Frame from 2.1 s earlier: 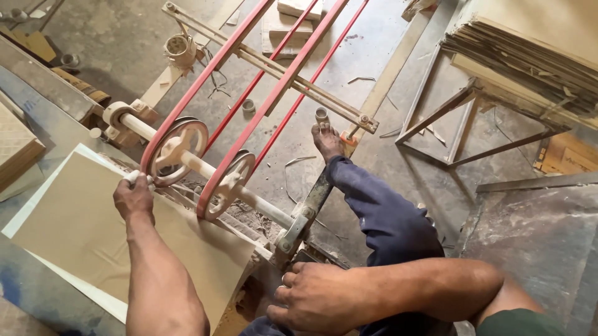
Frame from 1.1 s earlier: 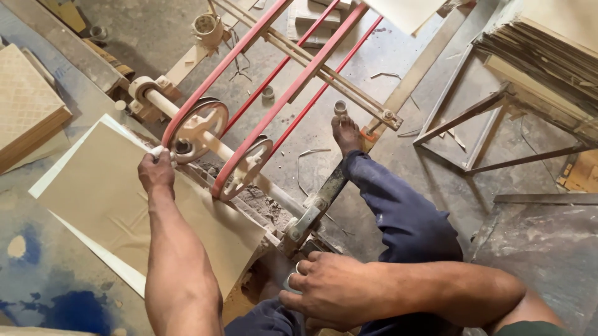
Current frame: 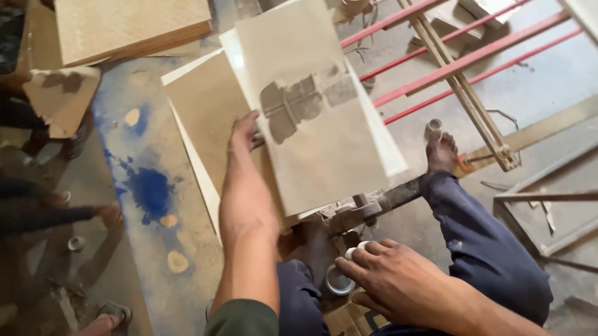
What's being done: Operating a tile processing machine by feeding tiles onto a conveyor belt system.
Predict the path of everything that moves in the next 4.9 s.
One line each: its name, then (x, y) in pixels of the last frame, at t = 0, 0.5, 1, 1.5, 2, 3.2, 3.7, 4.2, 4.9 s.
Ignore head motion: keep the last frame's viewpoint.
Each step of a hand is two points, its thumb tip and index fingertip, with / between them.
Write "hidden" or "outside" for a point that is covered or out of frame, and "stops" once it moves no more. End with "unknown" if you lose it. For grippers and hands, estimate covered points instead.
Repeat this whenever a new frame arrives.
white tile with stained brown paper: (313, 107) (238, 136) (216, 142) hidden hidden hidden hidden hidden hidden
white tile with stained brown paper: hidden (512, 58) (358, 82) (251, 136) (246, 138) (246, 138) (246, 138) hidden hidden
white tile with brown paper: hidden hidden hidden hidden hidden (431, 60) (322, 108) (236, 134) (211, 131)
glossy white tile: hidden hidden hidden hidden hidden hidden hidden (556, 38) (349, 80)
left hand: (257, 110)/(260, 117) (189, 114)/(180, 123) (299, 89)/(284, 93) (193, 131)/(192, 138) (235, 85)/(225, 88) (322, 92)/(312, 91) (270, 87)/(262, 97) (204, 96)/(173, 98) (291, 75)/(272, 86)
right hand: (358, 302)/(342, 262) (357, 298)/(343, 260) (355, 291)/(344, 251) (363, 301)/(346, 260) (334, 290)/(327, 257) (341, 290)/(331, 263) (344, 313)/(324, 265) (347, 308)/(328, 259) (345, 292)/(330, 246)

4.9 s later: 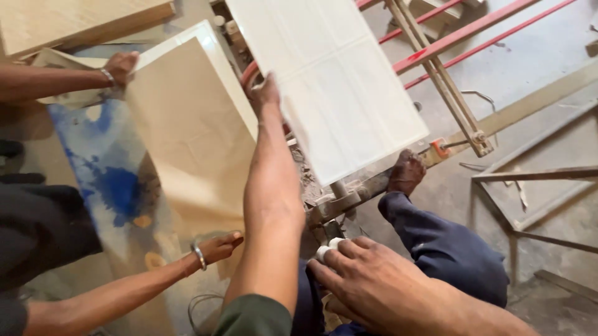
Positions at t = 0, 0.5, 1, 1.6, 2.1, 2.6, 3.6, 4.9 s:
glossy white tile: (329, 82) (242, 132) (174, 150) hidden hidden hidden hidden hidden
white tile with brown paper: hidden (585, 36) (585, 36) (272, 125) (203, 135) (203, 135) hidden hidden
white tile with stained brown paper: hidden hidden hidden (568, 11) (568, 11) (341, 94) (205, 142) hidden
left hand: (272, 72)/(253, 84) (174, 117)/(164, 127) (255, 75)/(242, 71) (275, 90)/(251, 85) (288, 99)/(276, 93) (289, 84)/(282, 84) (277, 85)/(257, 86) (254, 76)/(245, 79)
right hand: (330, 311)/(314, 263) (330, 330)/(312, 280) (332, 315)/(319, 274) (339, 319)/(320, 274) (348, 323)/(325, 274) (346, 322)/(326, 272) (337, 317)/(319, 269) (332, 303)/(315, 259)

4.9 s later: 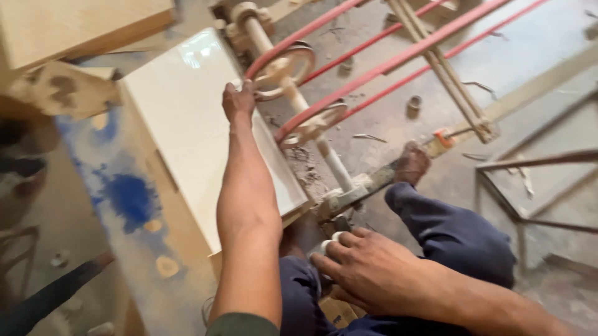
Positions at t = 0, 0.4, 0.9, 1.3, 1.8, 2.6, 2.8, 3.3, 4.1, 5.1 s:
glossy white tile: hidden hidden (525, 37) (525, 37) (280, 104) (200, 135) (200, 135) hidden hidden hidden
white tile with stained brown paper: hidden hidden hidden hidden hidden (424, 53) (356, 76) (241, 124) (163, 166) hidden
left hand: (246, 81)/(237, 85) (252, 74)/(248, 75) (246, 76)/(245, 80) (276, 77)/(273, 79) (223, 110)/(219, 122) (262, 89)/(254, 90) (292, 81)/(275, 84) (191, 128)/(177, 140) (259, 73)/(245, 71) (262, 86)/(250, 85)
right hand: (337, 297)/(318, 255) (331, 295)/(315, 259) (336, 294)/(319, 259) (342, 296)/(324, 259) (344, 309)/(319, 265) (346, 302)/(325, 260) (344, 300)/(323, 257) (349, 305)/(331, 262) (339, 296)/(322, 253) (349, 294)/(328, 258)

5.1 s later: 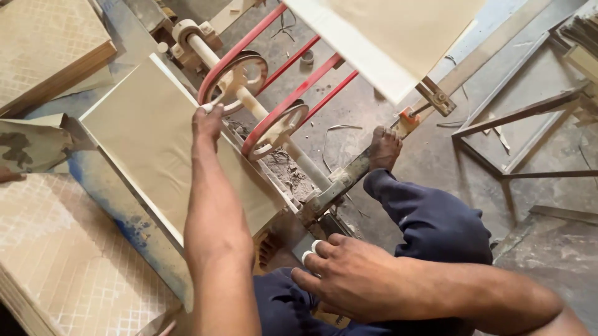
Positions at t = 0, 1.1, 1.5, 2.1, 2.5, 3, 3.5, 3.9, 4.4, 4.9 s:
white tile with brown paper: (392, 39) (193, 156) (173, 145) (173, 145) (173, 145) (173, 145) hidden hidden hidden hidden
white tile with stained brown paper: hidden hidden hidden (492, 7) (492, 7) (290, 95) (193, 163) (162, 171) (162, 171) hidden
white tile with stained brown paper: hidden hidden hidden hidden hidden hidden (488, 13) (488, 13) (234, 122) (179, 165)
left hand: (221, 106)/(210, 107) (147, 139)/(135, 147) (206, 94)/(198, 94) (208, 101)/(199, 100) (218, 95)/(210, 95) (236, 96)/(235, 103) (128, 154)/(119, 165) (213, 97)/(210, 98) (200, 123)/(201, 136) (133, 150)/(109, 165)
right hand: (325, 305)/(300, 273) (320, 314)/(295, 272) (322, 298)/(297, 263) (330, 303)/(305, 263) (335, 298)/(310, 259) (344, 296)/(315, 260) (329, 300)/(310, 265) (334, 287)/(305, 258) (321, 305)/(298, 265) (318, 305)/(294, 265)

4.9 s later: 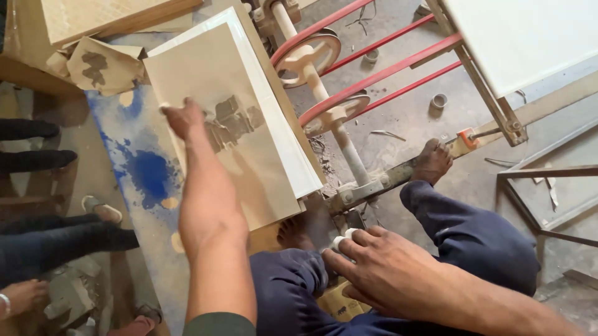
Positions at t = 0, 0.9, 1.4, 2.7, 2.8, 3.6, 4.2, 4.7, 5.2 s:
white tile with stained brown paper: (234, 126) (170, 97) hidden hidden hidden hidden hidden hidden hidden
glossy white tile: (531, 39) (262, 98) (236, 115) hidden hidden hidden hidden hidden hidden
white tile with brown paper: hidden hidden hidden (531, 1) (531, 1) (263, 104) (200, 113) hidden hidden
white tile with stained brown paper: hidden hidden hidden hidden hidden outside outside (356, 92) (261, 112)
left hand: (186, 100)/(160, 109) (210, 98)/(196, 113) (223, 72)/(204, 72) (247, 107)/(239, 105) (250, 108)/(241, 108) (218, 106)/(205, 120) (241, 76)/(229, 79) (264, 70)/(264, 72) (239, 65)/(241, 66)
right hand: (347, 297)/(331, 252) (345, 287)/(326, 247) (344, 282)/(327, 240) (351, 267)/(341, 243) (353, 272)/(341, 241) (348, 293)/(332, 251) (343, 287)/(327, 248) (334, 246)/(343, 234) (334, 254)/(333, 240)

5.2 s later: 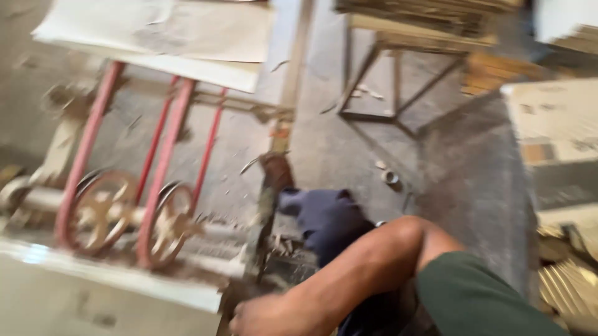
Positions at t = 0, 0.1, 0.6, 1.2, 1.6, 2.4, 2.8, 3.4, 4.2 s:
white tile with stained brown paper: (163, 35) (163, 35) (79, 186) outside outside hidden hidden hidden hidden
glossy white tile: hidden hidden hidden (190, 61) (190, 61) (68, 322) outside hidden hidden
left hand: (41, 288)/(46, 283) (41, 293)/(45, 289) (84, 228)/(93, 229) outside (98, 228)/(100, 226) (25, 334)/outside (68, 275)/(97, 240) (179, 256)/(177, 217) outside/(189, 278)
right hand: outside/(253, 332) outside outside outside outside outside (134, 262)/(90, 206) (143, 263)/(145, 252) (213, 272)/(197, 260)

